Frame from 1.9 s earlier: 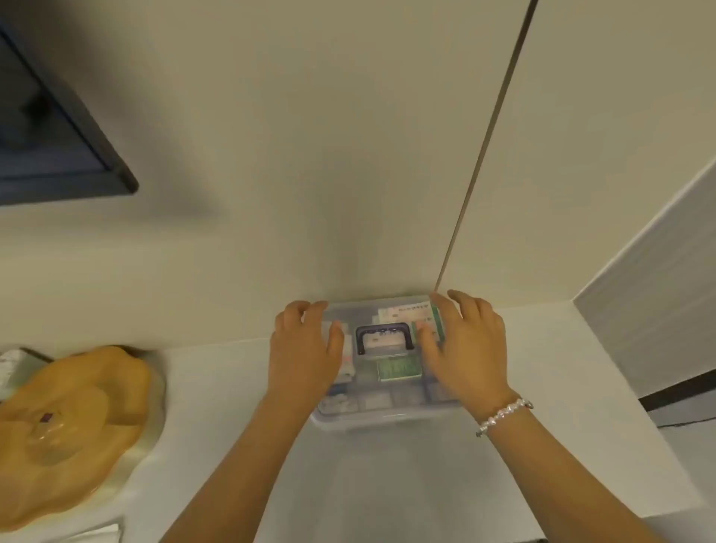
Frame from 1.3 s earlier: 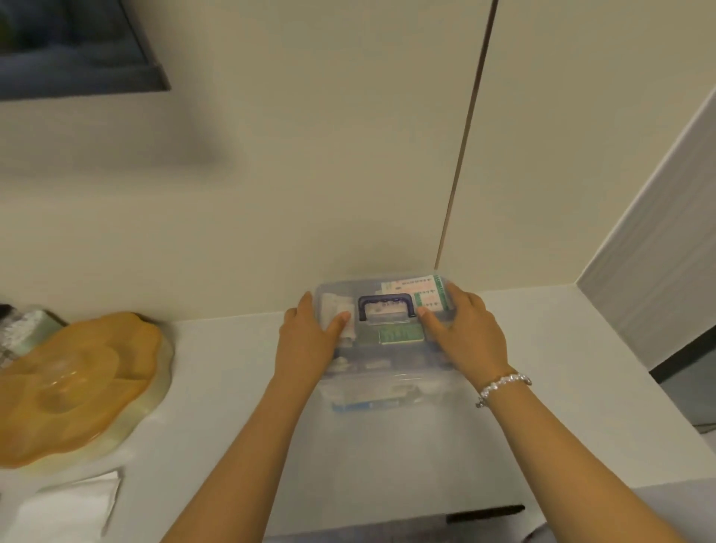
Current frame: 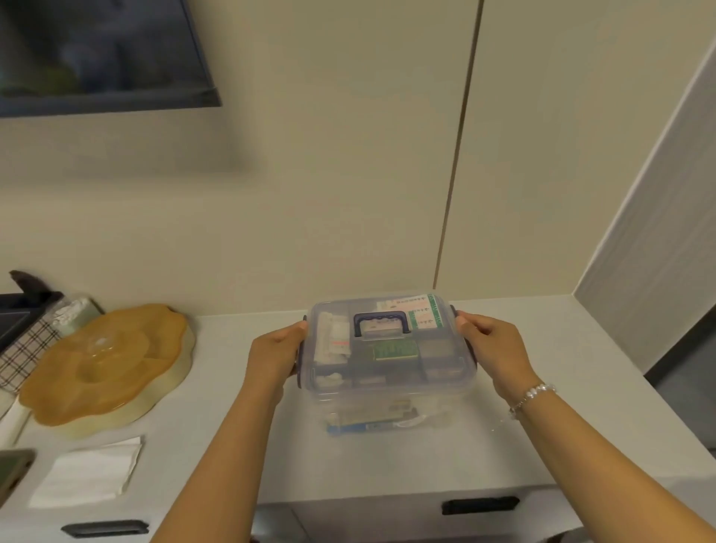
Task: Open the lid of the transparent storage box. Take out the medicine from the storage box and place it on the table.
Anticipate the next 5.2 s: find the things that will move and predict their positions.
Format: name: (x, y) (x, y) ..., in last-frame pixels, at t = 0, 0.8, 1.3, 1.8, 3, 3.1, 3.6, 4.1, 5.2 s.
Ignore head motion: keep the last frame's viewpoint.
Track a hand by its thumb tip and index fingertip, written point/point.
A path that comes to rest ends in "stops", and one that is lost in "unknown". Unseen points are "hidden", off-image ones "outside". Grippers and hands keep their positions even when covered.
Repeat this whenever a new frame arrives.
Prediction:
clear lid with purple handle: (385, 343) (388, 342) (390, 325) (474, 305) (538, 348) (534, 350) (535, 357) stops
left hand: (306, 320)/(311, 339) (287, 314)/(294, 342) (322, 298)/(301, 280) (399, 258)/(382, 248) (508, 365)/(487, 357) (505, 369)/(488, 363) (519, 346)/(506, 323) (378, 324)/(375, 308) (317, 327)/(331, 319)
right hand: (460, 317)/(451, 309) (468, 313)/(458, 309) (457, 307)/(466, 293) (573, 274)/(556, 268) (539, 394)/(541, 390) (534, 404)/(532, 397) (535, 336)/(530, 339) (450, 327)/(448, 322) (446, 319)/(449, 324)

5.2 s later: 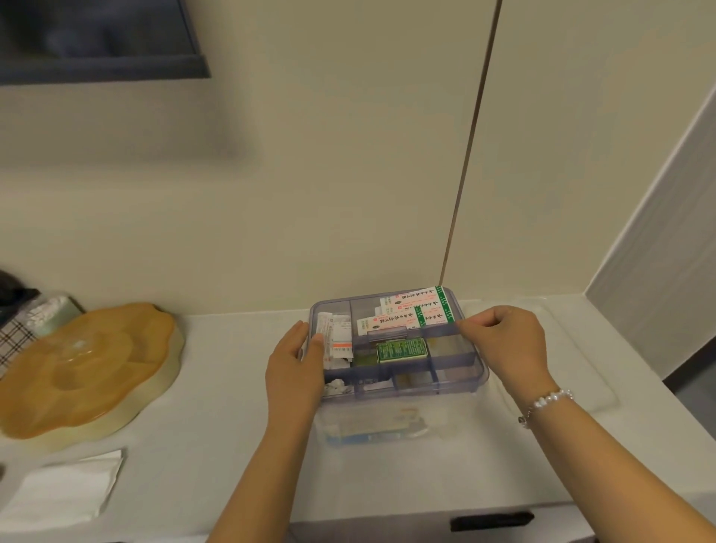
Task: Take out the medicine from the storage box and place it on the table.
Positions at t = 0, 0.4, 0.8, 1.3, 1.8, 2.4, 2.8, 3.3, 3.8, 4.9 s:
purple compartment tray: (394, 344) (406, 333) (452, 321) (540, 303) (534, 341) (532, 347) (536, 348) (544, 346) stops
white medicine box with green landscape picture: hidden hidden hidden (336, 375) (336, 375) (336, 375) (336, 375) (336, 375) (371, 373) (402, 356)
left hand: (317, 330)/(333, 322) (327, 318)/(320, 296) (363, 306)/(351, 283) (431, 326)/(430, 305) (462, 365)/(464, 346) (461, 362)/(460, 346) (465, 364)/(462, 349) (409, 349)/(409, 345) (382, 350)/(381, 345) (390, 324)/(401, 321)
right hand: (458, 321)/(461, 327) (476, 316)/(480, 296) (521, 305)/(518, 289) (601, 326)/(613, 317) (581, 371)/(597, 366) (569, 384)/(598, 369) (557, 369)/(574, 353) (473, 352)/(472, 336) (411, 361)/(412, 339) (423, 310)/(409, 302)

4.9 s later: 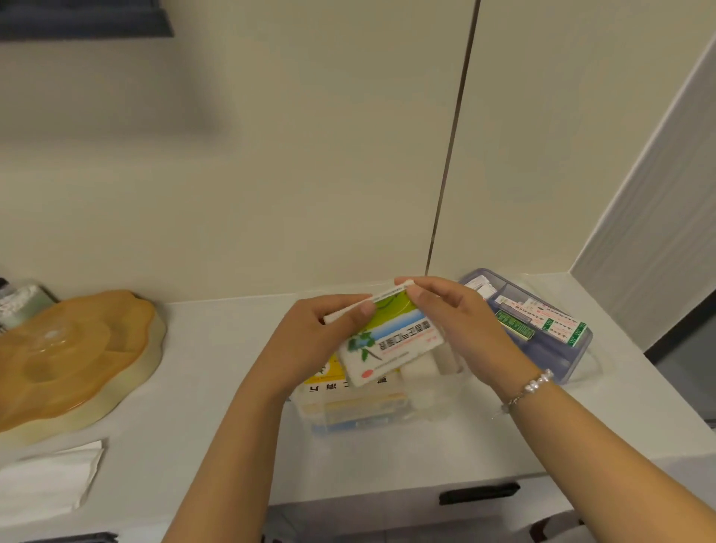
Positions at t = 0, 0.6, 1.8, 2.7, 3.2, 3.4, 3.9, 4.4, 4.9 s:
white medicine box with green landscape picture: (387, 334) (514, 361) (534, 411) (525, 415) (525, 415) (525, 415) (525, 415) (525, 415) (548, 412)
plain white medicine bottle: (420, 372) (420, 372) (420, 372) (420, 372) (420, 354) (417, 352) (462, 333) (573, 367) (622, 386)
left hand: (374, 300)/(385, 298) (507, 356)/(472, 327) (519, 415)/(505, 411) (403, 327)/(416, 324) (414, 325)/(414, 330) (417, 318)/(401, 322) (437, 295)/(444, 286) (526, 332)/(532, 321) (557, 390)/(549, 375)
right hand: (408, 286)/(393, 279) (540, 342)/(525, 336) (538, 389)/(553, 384) (449, 336)/(444, 322) (429, 344)/(427, 327) (427, 347)/(426, 327) (450, 327)/(447, 285) (561, 365)/(559, 336) (594, 386)/(613, 354)

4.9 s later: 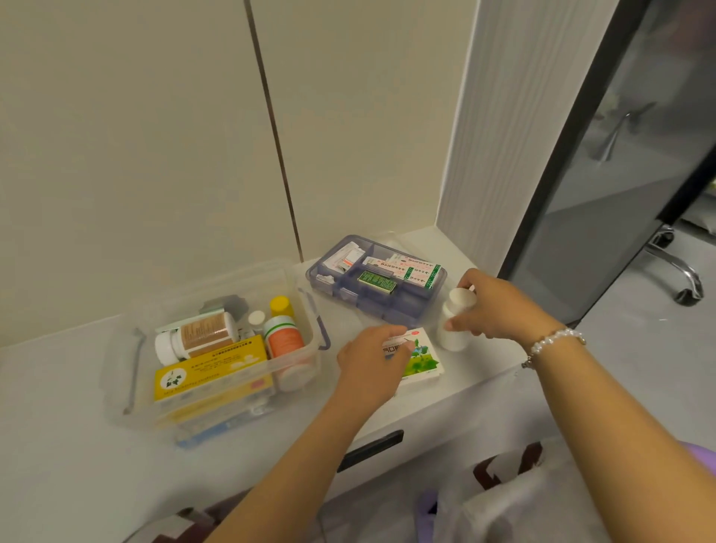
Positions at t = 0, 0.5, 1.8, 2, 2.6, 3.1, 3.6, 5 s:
white medicine box with green landscape picture: (409, 358) (405, 356) (387, 368) stops
plain white medicine bottle: (456, 319) (445, 328) (426, 325) stops
pill bottle with brown label: (196, 337) (196, 337) (224, 329) (224, 331) (243, 304) (301, 309) (363, 301) (335, 325)
left hand: (408, 336)/(405, 325) (406, 351)/(399, 328) (211, 326)/(202, 319) (217, 329)/(199, 311) (238, 293)/(221, 276) (283, 285)/(296, 277) (305, 332)/(305, 338) (222, 351)/(229, 357)
right hand: (441, 325)/(453, 292) (433, 331)/(438, 303) (264, 316)/(263, 300) (255, 317)/(257, 300) (263, 302)/(248, 273) (299, 279)/(287, 243) (350, 275)/(341, 256) (265, 319)/(256, 305)

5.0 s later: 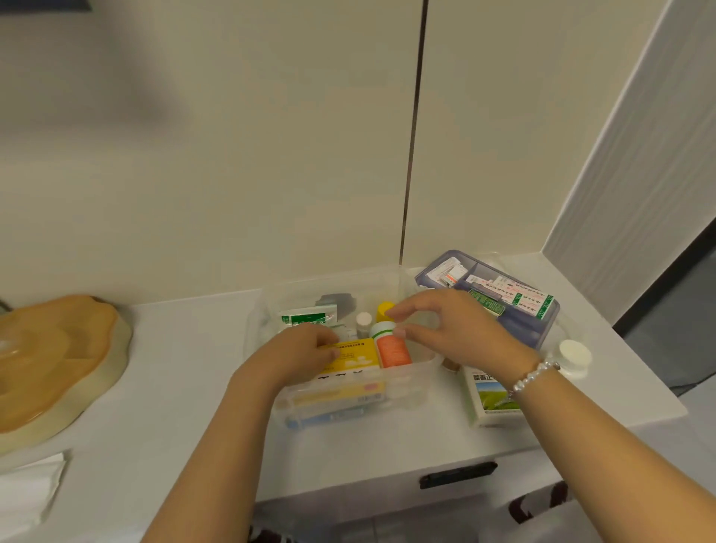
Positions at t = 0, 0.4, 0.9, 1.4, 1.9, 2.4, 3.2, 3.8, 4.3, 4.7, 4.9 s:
yellow medicine box: (339, 359) (331, 358) (411, 304) (542, 379) (534, 405) (513, 388) stops
green and white medicine box: hidden hidden (332, 371) (332, 371) (332, 371) (332, 371) (332, 371) (332, 371) (326, 368) (325, 368) (316, 357)
left hand: (337, 346)/(339, 352) (345, 338)/(347, 340) (355, 279)/(357, 260) (478, 369)/(474, 368) (480, 398)/(488, 404) (471, 395)/(478, 394) (450, 373)/(455, 391) (336, 310)/(343, 318) (291, 310)/(298, 292) stops
right hand: (392, 324)/(382, 309) (363, 333)/(355, 308) (454, 255)/(436, 252) (553, 324)/(542, 339) (553, 386)/(548, 365) (543, 393)/(528, 362) (508, 353)/(501, 343) (388, 328)/(381, 317) (341, 353)/(345, 336) (339, 360)/(355, 357) (333, 339)/(341, 339)

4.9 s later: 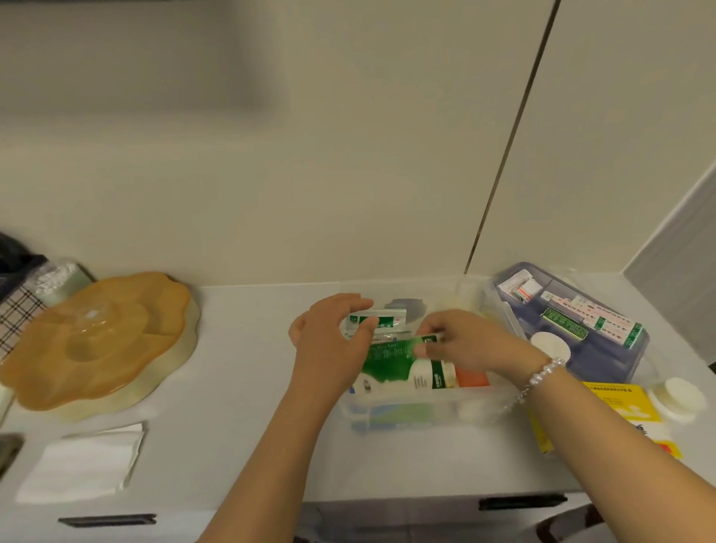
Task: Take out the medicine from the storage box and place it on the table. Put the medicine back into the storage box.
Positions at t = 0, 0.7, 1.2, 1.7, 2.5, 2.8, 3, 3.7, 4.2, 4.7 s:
green and white medicine box: (397, 365) (559, 346) (654, 401) (616, 417) (614, 411) stops
blue and green medicine box: (392, 416) (392, 416) (392, 416) (392, 416) (392, 416) (392, 416) (401, 400) (401, 380) (390, 357) (418, 407)
left hand: (373, 314)/(377, 298) (504, 346)/(504, 315) (623, 425)/(601, 353) (586, 436)/(566, 421) (534, 352)/(528, 343) (449, 341)/(450, 339) (428, 365)/(428, 366) (430, 359)/(425, 354) (412, 307)/(414, 291) (367, 372)/(371, 367)
right hand: (409, 346)/(415, 347) (595, 334)/(584, 318) (679, 383)/(671, 359) (635, 404)/(636, 406) (584, 348)/(577, 332) (499, 344)/(490, 329) (461, 350)/(455, 345) (453, 346)/(449, 350) (416, 337)/(406, 324) (453, 376)/(446, 387)

